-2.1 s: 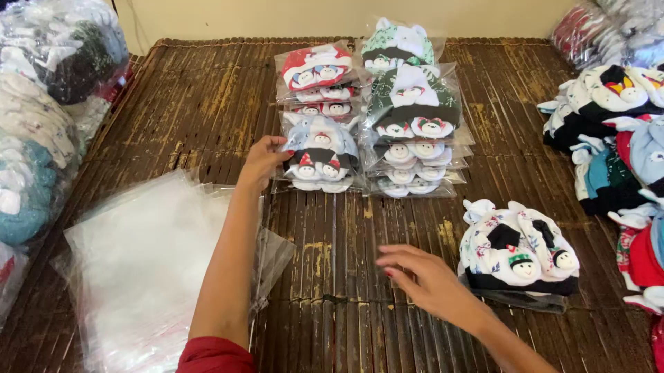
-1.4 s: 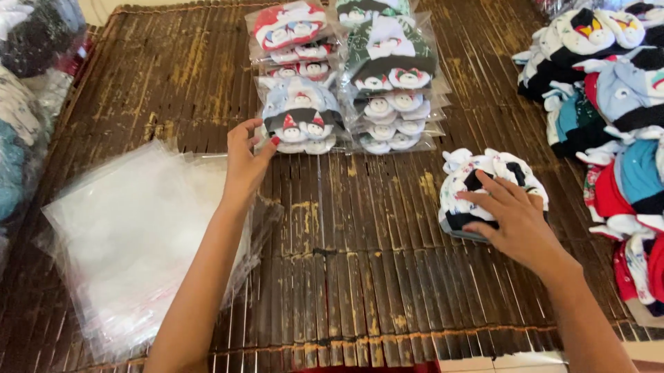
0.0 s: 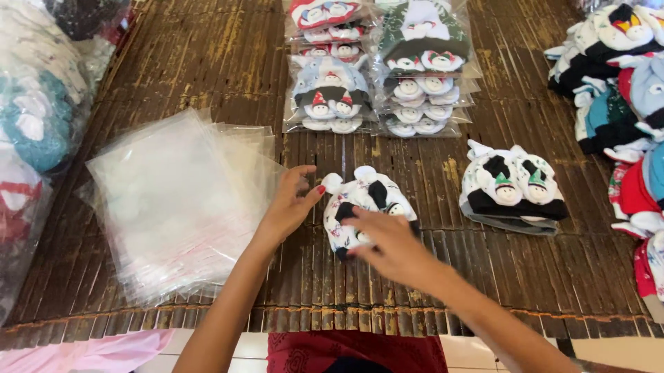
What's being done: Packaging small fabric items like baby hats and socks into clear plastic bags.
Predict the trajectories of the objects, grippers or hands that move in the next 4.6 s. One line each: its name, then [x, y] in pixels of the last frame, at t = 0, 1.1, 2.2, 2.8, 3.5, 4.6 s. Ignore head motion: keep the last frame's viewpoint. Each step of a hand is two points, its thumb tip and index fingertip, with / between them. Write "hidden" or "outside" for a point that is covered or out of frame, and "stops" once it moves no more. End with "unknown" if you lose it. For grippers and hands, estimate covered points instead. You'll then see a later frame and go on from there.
white baby hat with ears and black brim: [366, 212] [364, 212] [369, 204] [372, 194] [367, 195] [364, 201]
white baby bootie with snowman face: [355, 223] [358, 223] [426, 194] [376, 226] [363, 239] [363, 245]
white baby bootie with snowman face: [391, 202] [434, 199] stops
left hand: [324, 186]/[315, 169] [334, 190]/[324, 161] [361, 229]/[360, 230] [371, 215]/[375, 214] [349, 242]/[364, 215] [344, 249]/[349, 244]
right hand: [357, 249]/[342, 224] [391, 220]/[385, 208] [436, 189]/[434, 189] [383, 234]/[380, 224] [375, 241]/[372, 231] [381, 225]/[379, 223]

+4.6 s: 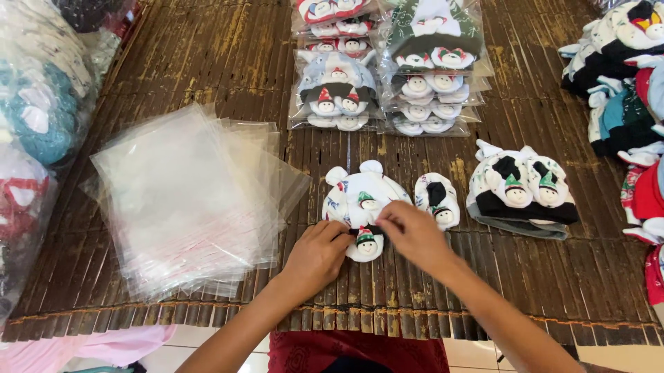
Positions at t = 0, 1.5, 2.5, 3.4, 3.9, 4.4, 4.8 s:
white baby bootie with snowman face: [437, 201] [437, 201] [447, 200] [403, 228] [403, 238] [393, 241] [393, 243]
left hand: [344, 247]/[350, 242] [360, 227]/[367, 215] [377, 221]/[385, 211] [390, 216]/[392, 218] [380, 233]/[390, 217] [367, 236]/[385, 220] [369, 236]/[389, 222]
right hand: [383, 224]/[381, 221] [395, 236]/[371, 218] [458, 194]/[457, 196] [399, 242]/[392, 227] [432, 238]/[420, 230] [403, 246]/[404, 234] [401, 243]/[402, 236]

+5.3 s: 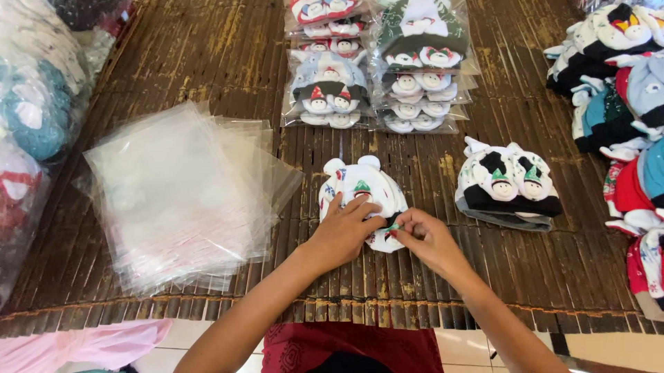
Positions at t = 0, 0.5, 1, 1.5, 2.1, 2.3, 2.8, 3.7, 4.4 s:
clear plastic bag: hidden hidden hidden hidden hidden hidden hidden [259, 183] [288, 174]
left hand: [361, 235]/[379, 224] [351, 231]/[354, 220] [336, 229]/[342, 220] [335, 233]/[341, 233] [354, 231]/[347, 222] [352, 226]/[351, 221] [349, 223]/[347, 218] [295, 198]/[294, 193] [269, 203]/[263, 199]
right hand: [395, 235]/[395, 227] [398, 223]/[396, 219] [359, 232]/[361, 226] [362, 234]/[363, 228] [392, 217]/[387, 216] [391, 229]/[386, 224] [392, 223]/[392, 215] [389, 210]/[380, 210] [364, 198]/[364, 174]

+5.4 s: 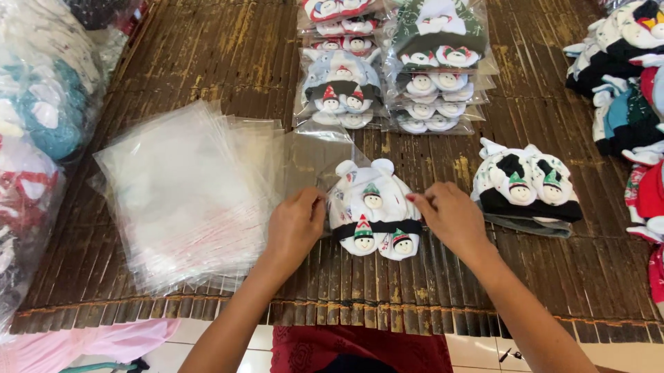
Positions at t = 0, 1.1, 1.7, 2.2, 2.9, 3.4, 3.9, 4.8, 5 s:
white baby hat with ears and black brim: [373, 201] [368, 206] [435, 242] [370, 232] [376, 235] [374, 230] [374, 232] [359, 214] [361, 213]
white baby bootie with snowman face: [361, 240] [359, 249] [436, 294] [377, 279] [375, 282] [376, 285] [377, 279] [366, 262] [369, 262]
white baby bootie with snowman face: [399, 245] [397, 251] [480, 291] [412, 271] [409, 277] [411, 273] [413, 270] [397, 248] [400, 248]
clear plastic bag: [327, 176] [328, 187] [325, 179] [331, 178] [332, 179] [340, 187] [338, 189] [336, 182] [335, 181]
left hand: [318, 205]/[321, 203] [339, 217]/[348, 207] [336, 229]/[355, 216] [341, 220]/[341, 214] [340, 215]/[360, 192] [361, 237]/[390, 216] [356, 235]/[375, 194] [364, 235]/[390, 209] [371, 288]/[371, 215]
right hand: [417, 198]/[430, 202] [366, 214]/[375, 196] [440, 246]/[450, 223] [380, 237]/[392, 218] [352, 251]/[347, 234] [362, 256]/[358, 240] [413, 238]/[417, 229] [399, 214]/[416, 196] [414, 236]/[415, 190]

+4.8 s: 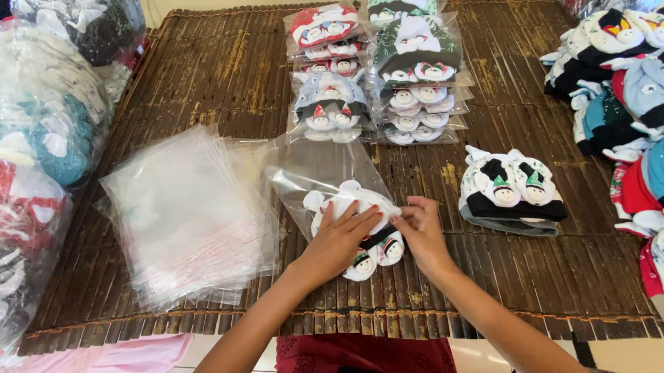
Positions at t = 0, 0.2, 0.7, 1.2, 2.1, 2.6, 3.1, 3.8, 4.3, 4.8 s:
white baby bootie with snowman face: [360, 264] [363, 264] [351, 252] [348, 247] [356, 267] [353, 262] stops
white baby bootie with snowman face: [390, 249] [393, 249] [384, 240] [379, 238] [384, 268] [382, 265] [380, 261] stops
clear plastic bag: [330, 190] [328, 188] [334, 179] [330, 180] [361, 197] [358, 195] stops
left hand: [358, 239]/[382, 212] [367, 290]/[364, 219] [340, 255]/[346, 227] [331, 254]/[336, 222] [357, 253]/[351, 242] [350, 241]/[350, 240] [349, 235]/[347, 237] [355, 247]/[349, 219] [380, 245]/[375, 207] [334, 274]/[325, 225]
right hand: [392, 218]/[408, 200] [408, 237]/[407, 193] [398, 217]/[384, 205] [387, 243]/[371, 207] [389, 264]/[392, 260] [389, 247]/[379, 252] [389, 244]/[385, 245] [398, 245]/[388, 223] [398, 243]/[400, 242] [407, 253]/[393, 212]

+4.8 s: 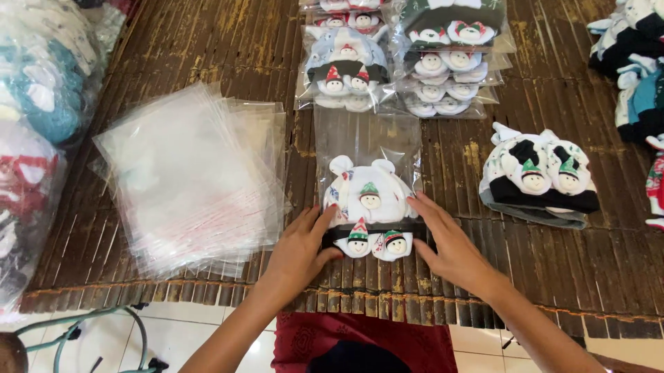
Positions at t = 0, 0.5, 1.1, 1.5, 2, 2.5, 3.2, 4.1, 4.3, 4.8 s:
white baby hat with ears and black brim: [370, 198] [376, 190] [377, 194] [375, 190] [373, 188] [380, 191] [369, 194] [355, 163] stops
white baby bootie with snowman face: [357, 242] [359, 229] [364, 229] [366, 231] hidden hidden hidden [348, 198] stops
white baby bootie with snowman face: [392, 245] [396, 235] [391, 239] [392, 233] hidden hidden hidden [382, 197] stops
clear plastic bag: [368, 173] [382, 175] [382, 176] [378, 177] [375, 178] [376, 180] [369, 193] [363, 193] stops
left hand: [340, 256]/[333, 205] [336, 225]/[331, 225] [372, 239]/[371, 197] [373, 227]/[372, 193] [366, 225]/[376, 196] [362, 242]/[385, 203] [385, 254]/[395, 217] [374, 272]/[373, 234] [344, 261]/[355, 241] [371, 280]/[372, 222]
right hand: [419, 239]/[407, 196] [422, 220]/[419, 222] [406, 236]/[391, 235] [401, 215]/[404, 217] [375, 257]/[372, 222] [377, 248]/[377, 219] [362, 253]/[355, 214] [367, 268]/[370, 217] [411, 288]/[396, 274] [398, 267]/[389, 244]

